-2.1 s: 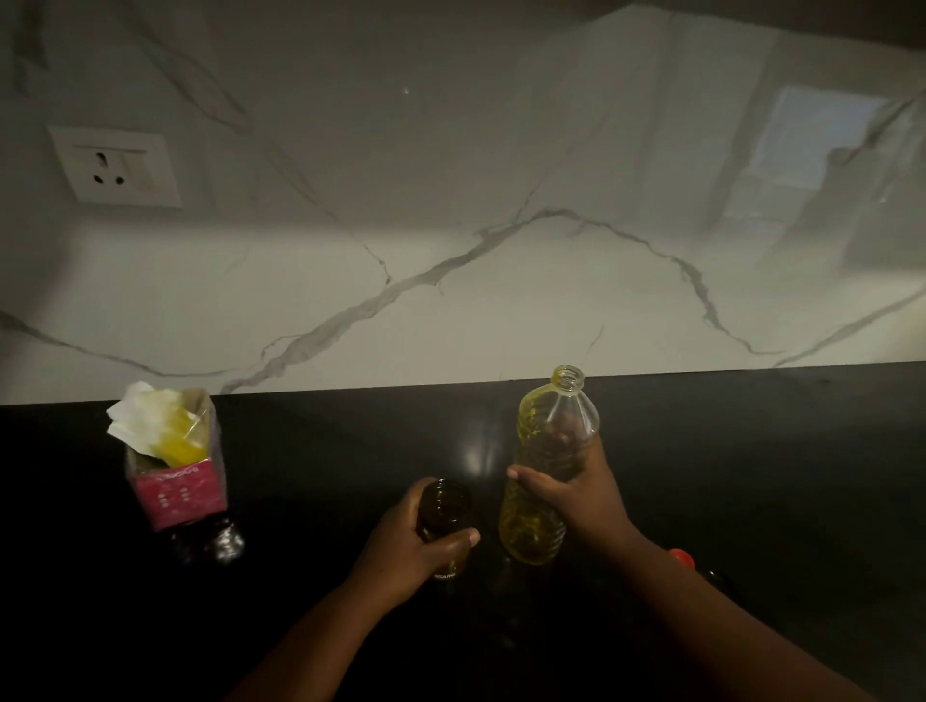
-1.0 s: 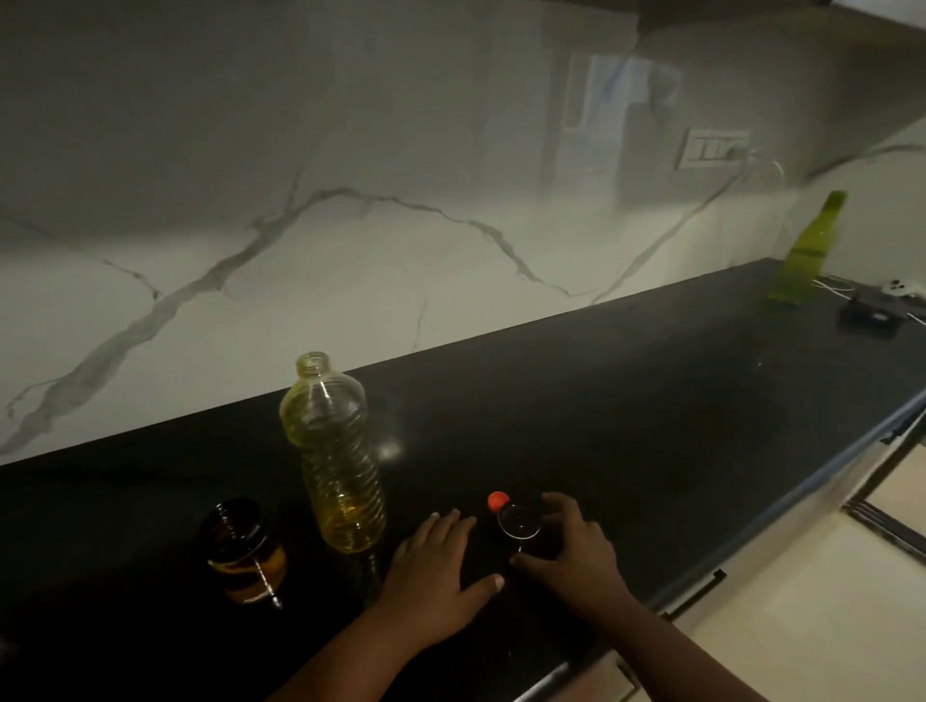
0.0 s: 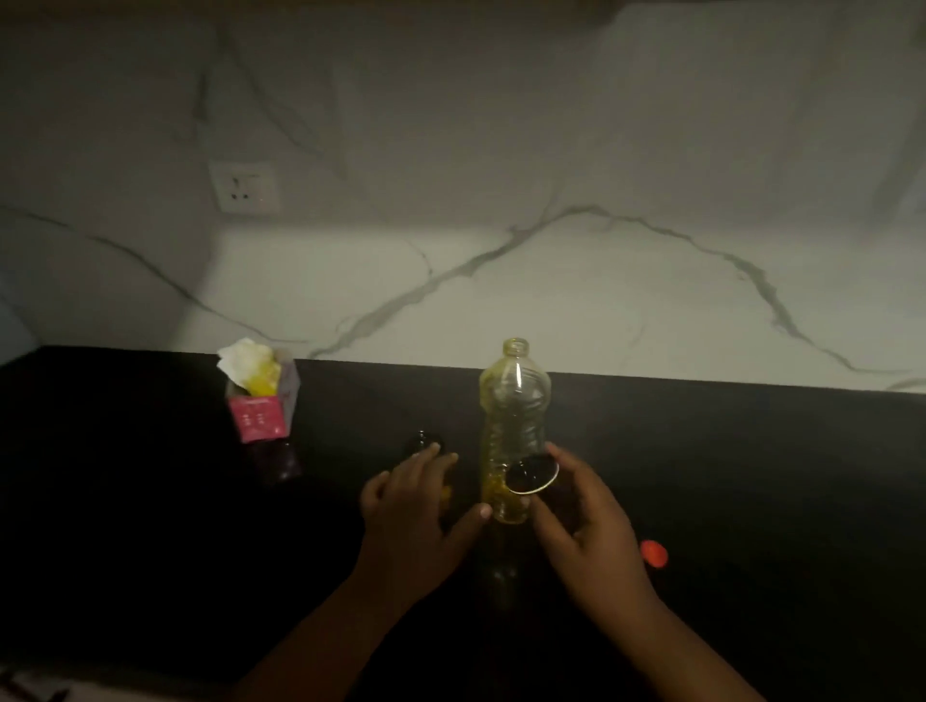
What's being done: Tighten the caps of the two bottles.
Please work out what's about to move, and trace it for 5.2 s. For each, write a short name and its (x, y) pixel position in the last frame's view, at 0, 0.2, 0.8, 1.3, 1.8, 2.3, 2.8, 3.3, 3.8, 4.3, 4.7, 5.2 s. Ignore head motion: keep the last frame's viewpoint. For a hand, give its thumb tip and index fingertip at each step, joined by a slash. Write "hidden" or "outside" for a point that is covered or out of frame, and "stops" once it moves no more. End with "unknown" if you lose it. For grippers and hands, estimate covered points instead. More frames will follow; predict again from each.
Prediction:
large clear plastic oil bottle: (514, 431) (514, 431) (514, 431) (514, 431) (514, 431) (514, 431) (514, 431) (514, 431) (508, 442) (492, 439) (494, 426) (494, 426)
black bottle cap: (531, 473) (455, 449) (414, 443) (417, 445) (429, 442) (429, 442) (429, 442) hidden hidden hidden hidden hidden
red bottle cap: (654, 553) (654, 553) (654, 553) (654, 553) (654, 553) (654, 553) (654, 550) (560, 322) (517, 340) (506, 340) stops
left hand: (487, 504)/(457, 452) (428, 478)/(383, 425) (430, 471)/(428, 439) (434, 464)/(433, 434) (441, 465)/(410, 396) (610, 579)/(609, 507) (651, 577)/(626, 509) (552, 378)/(475, 306) (549, 395)/(531, 373) (547, 402)/(530, 353) (511, 379)/(464, 304) (317, 403)/(255, 350)
right hand: (527, 500)/(539, 439) (460, 457)/(455, 400) (418, 438)/(423, 419) (424, 440)/(426, 430) (440, 445)/(440, 399) (652, 552)/(670, 523) (646, 557)/(649, 536) (565, 332)/(548, 300) (532, 357)/(502, 340) (505, 348)/(498, 327) (481, 324)/(500, 279) (279, 394)/(282, 376)

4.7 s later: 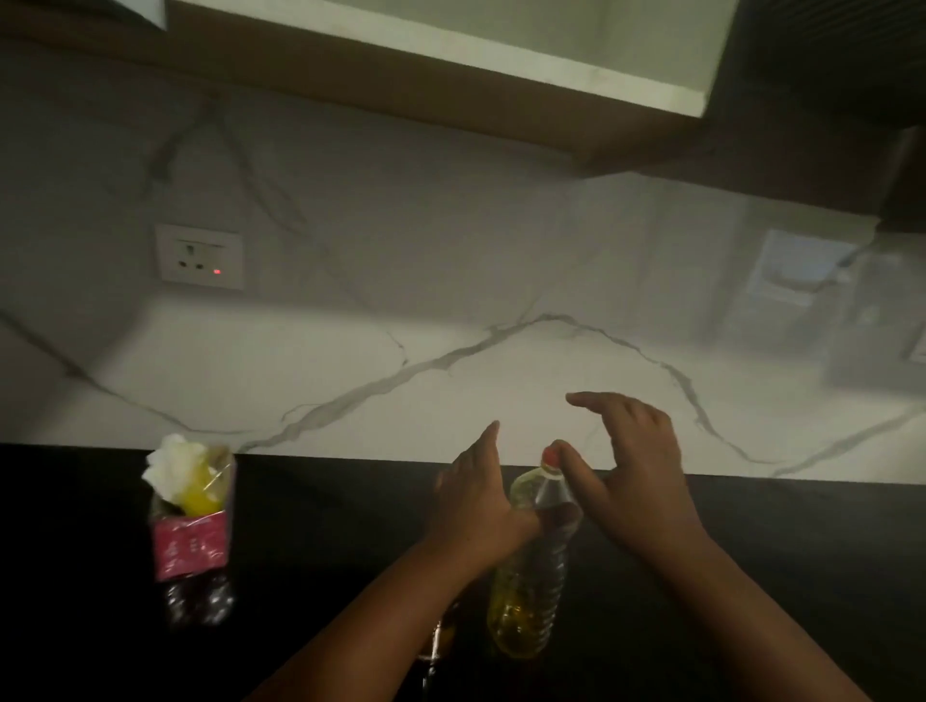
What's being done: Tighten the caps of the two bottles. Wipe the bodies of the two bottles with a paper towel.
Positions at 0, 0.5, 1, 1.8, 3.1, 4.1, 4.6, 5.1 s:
small dark amber bottle: (438, 631) (438, 631) hidden hidden hidden (434, 605) (385, 604) (383, 606)
black bottle cap: hidden hidden hidden hidden hidden (440, 566) (390, 560) (387, 560)
yellow-stained paper towel: (185, 475) (185, 475) (191, 468) (207, 465) (381, 482) (467, 603) (423, 625) (412, 636)
left hand: (570, 500)/(500, 412) (352, 537)/(259, 466) (176, 520)/(89, 456) (185, 513)/(130, 450) (389, 554)/(375, 458) (458, 608)/(437, 531) (400, 608)/(408, 573) (393, 609)/(402, 564)
right hand: (551, 445)/(564, 398) (337, 538)/(327, 510) (176, 476)/(183, 471) (187, 468)/(179, 476) (355, 483)/(372, 463) (481, 588)/(465, 569) (417, 613)/(409, 613) (410, 611)/(396, 600)

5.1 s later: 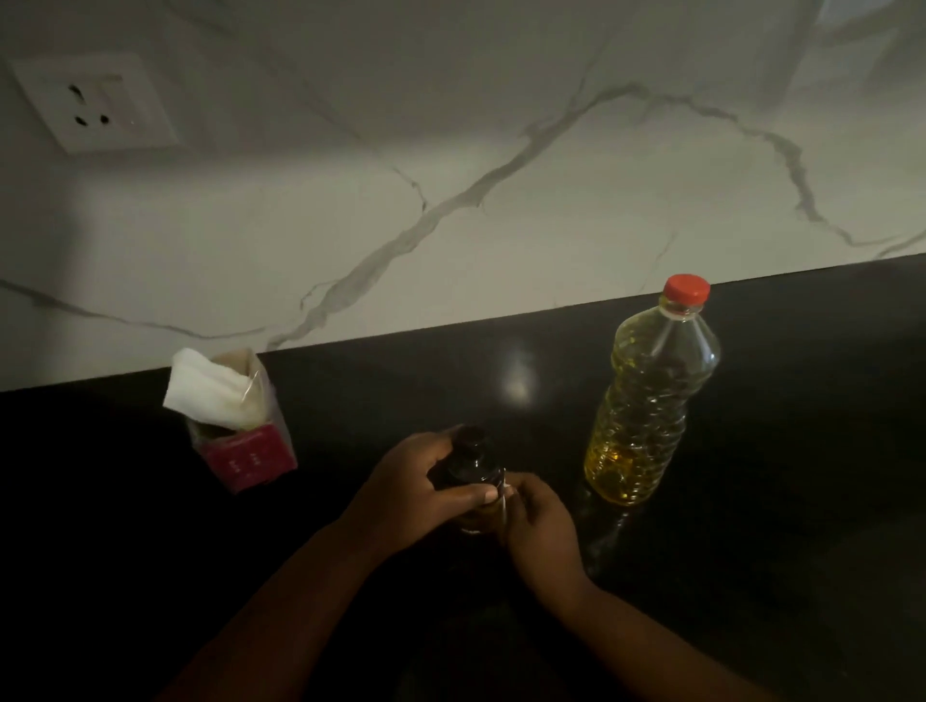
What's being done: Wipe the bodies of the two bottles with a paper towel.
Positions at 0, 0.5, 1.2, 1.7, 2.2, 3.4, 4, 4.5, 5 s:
small dark amber bottle: (473, 489) (473, 487) (462, 486) (452, 491) (452, 496) (449, 508) (441, 513) (454, 505) (448, 499)
black bottle cap: (470, 449) (471, 447) (461, 446) (449, 454) (449, 460) (446, 468) (440, 468) (454, 461) (449, 448)
yellow-stained paper towel: (503, 499) (501, 510) (496, 461) (484, 465) (481, 479) (469, 457) (474, 495) (477, 470) (467, 450)
left hand: (488, 493)/(487, 449) (485, 495)/(481, 430) (502, 495)/(480, 424) (473, 503)/(436, 396) (464, 511)/(438, 389) (471, 518)/(432, 394) (463, 509)/(419, 402) (458, 511)/(445, 397) (451, 502)/(442, 393)
right hand: (504, 488)/(485, 481) (501, 521)/(482, 494) (499, 474)/(484, 449) (493, 470)/(468, 450) (491, 480)/(463, 464) (488, 465)/(456, 456) (482, 496)/(452, 490) (486, 475)/(460, 465) (480, 447)/(455, 425)

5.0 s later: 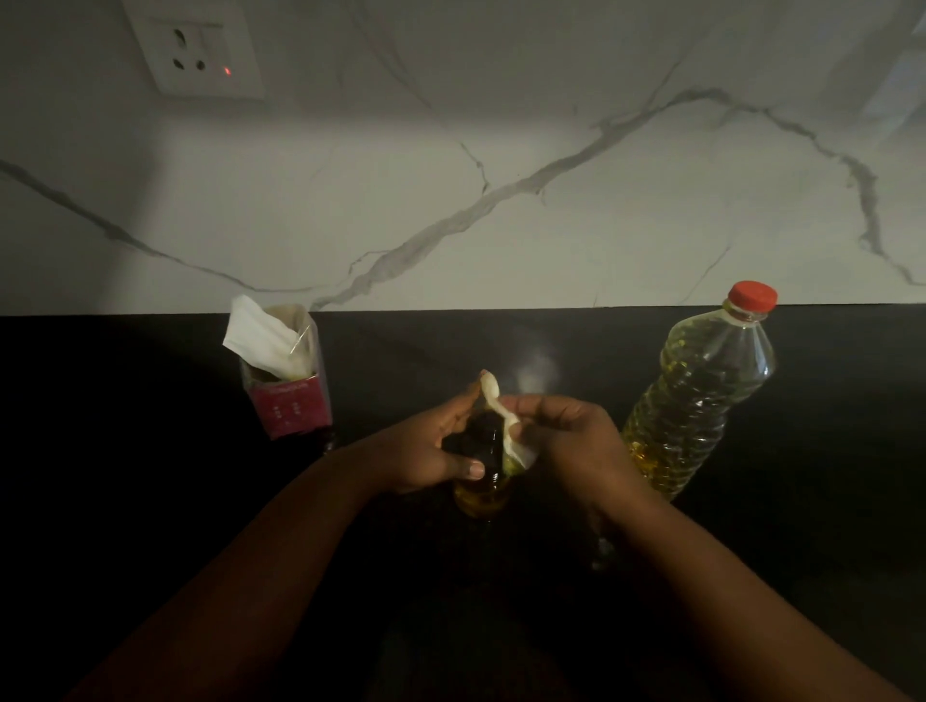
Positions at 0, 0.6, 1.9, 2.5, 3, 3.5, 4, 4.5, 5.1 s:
large clear plastic oil bottle: (696, 401) (696, 401) (696, 401) (696, 401) (696, 401) (696, 401) (688, 405) (675, 411) (699, 413)
small dark amber bottle: (482, 470) (482, 473) (492, 484) (494, 483) (490, 484) (508, 474) stops
black bottle cap: (485, 424) (489, 431) (504, 439) (499, 438) (496, 441) hidden hidden hidden hidden
yellow-stained paper towel: (506, 427) (517, 453) (521, 458) (516, 449) (512, 444) (677, 439) (771, 332) (703, 459) (752, 374)
left hand: (482, 475)/(483, 372) (479, 473)/(480, 380) (494, 490)/(500, 419) (519, 487)/(488, 377) (492, 490)/(476, 365) (559, 439)/(546, 338) (795, 281)/(791, 278) (727, 291)/(776, 313) (783, 278)/(818, 306)
right hand: (519, 426)/(497, 401) (502, 475)/(493, 442) (529, 462)/(519, 449) (524, 447)/(508, 447) (526, 446)/(502, 441) (699, 451)/(677, 435) (780, 342)/(762, 318) (695, 473)/(700, 473) (753, 387)/(739, 351)

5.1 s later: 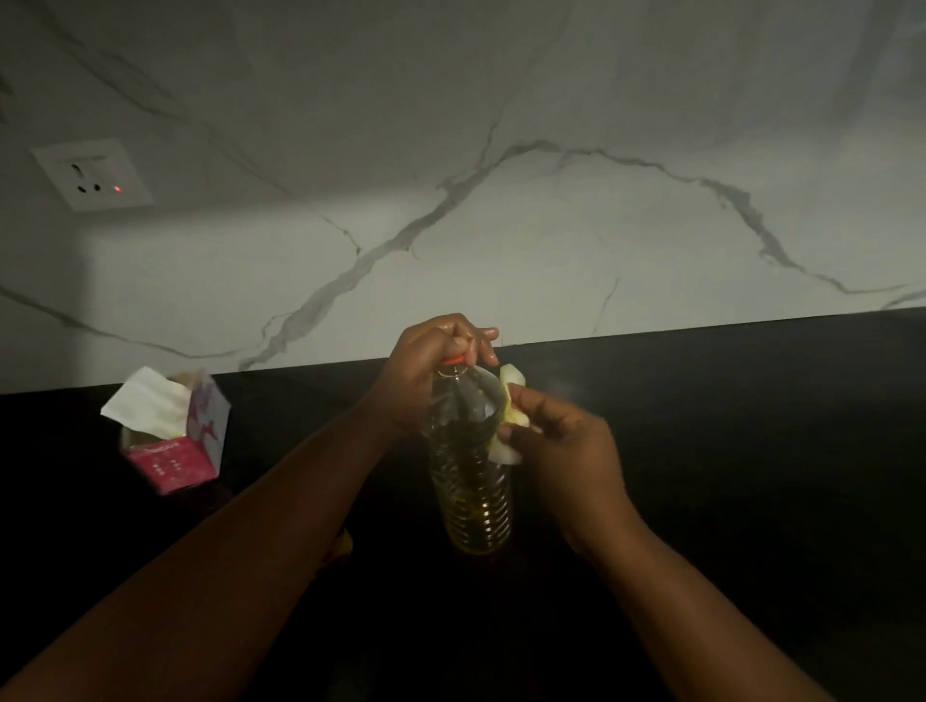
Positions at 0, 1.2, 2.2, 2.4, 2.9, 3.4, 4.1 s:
large clear plastic oil bottle: (469, 456) (476, 459) (470, 493) (477, 494) (476, 492) (456, 504) (500, 398)
red bottle cap: (454, 358) (456, 356) (464, 392) (474, 395) (463, 382) (427, 402) (480, 330)
yellow-stained paper towel: (509, 415) (517, 522) (512, 414) (524, 460) (527, 435) (504, 565) (537, 413)
left hand: (476, 326)/(497, 352) (493, 362)/(466, 329) (485, 358)/(492, 393) (490, 362)/(506, 386) (520, 391)/(445, 337) (466, 411)/(468, 419) (513, 337)/(516, 345)
right hand: (504, 429)/(502, 392) (514, 535)/(501, 517) (522, 423)/(498, 405) (527, 485)/(510, 448) (540, 444)/(523, 417) (501, 581)/(489, 575) (549, 411)/(531, 394)

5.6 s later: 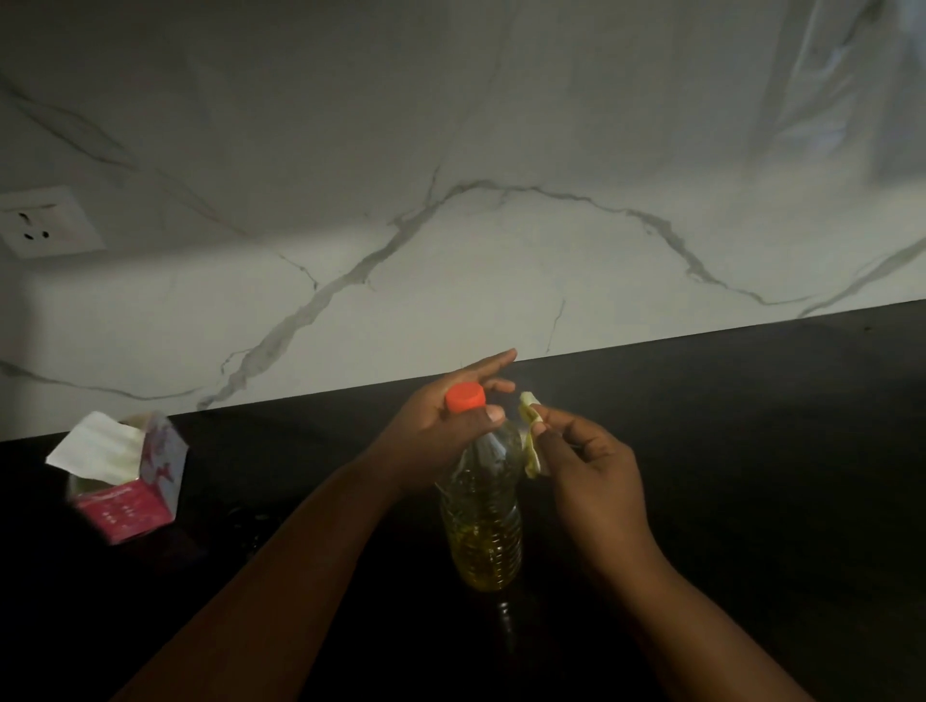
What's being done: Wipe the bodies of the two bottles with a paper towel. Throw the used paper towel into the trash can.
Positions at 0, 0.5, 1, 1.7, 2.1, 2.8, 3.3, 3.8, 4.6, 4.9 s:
large clear plastic oil bottle: (480, 495) (475, 506) (462, 500) (460, 505) (461, 498) (457, 502) (459, 506) (458, 515) stops
red bottle cap: (464, 397) (455, 398) (440, 401) (438, 404) (442, 400) (438, 403) (440, 401) (442, 409) stops
yellow-stained paper towel: (531, 433) (500, 422) (511, 554) (461, 408) (504, 518) (488, 449) (488, 518) (500, 602) outside outside
left hand: (506, 411)/(515, 353) (504, 422)/(467, 373) (462, 423)/(448, 407) (457, 426)/(450, 391) (461, 425)/(456, 394) (455, 428)/(452, 402) (461, 430)/(454, 402) (396, 479)/(340, 368) outside outside
right hand: (541, 424)/(528, 406) (513, 415)/(502, 396) (511, 556)/(489, 546) (479, 409)/(455, 404) (501, 516)/(480, 522) (496, 464)/(478, 436) (483, 517)/(475, 511) (503, 606)/(504, 587) outside outside

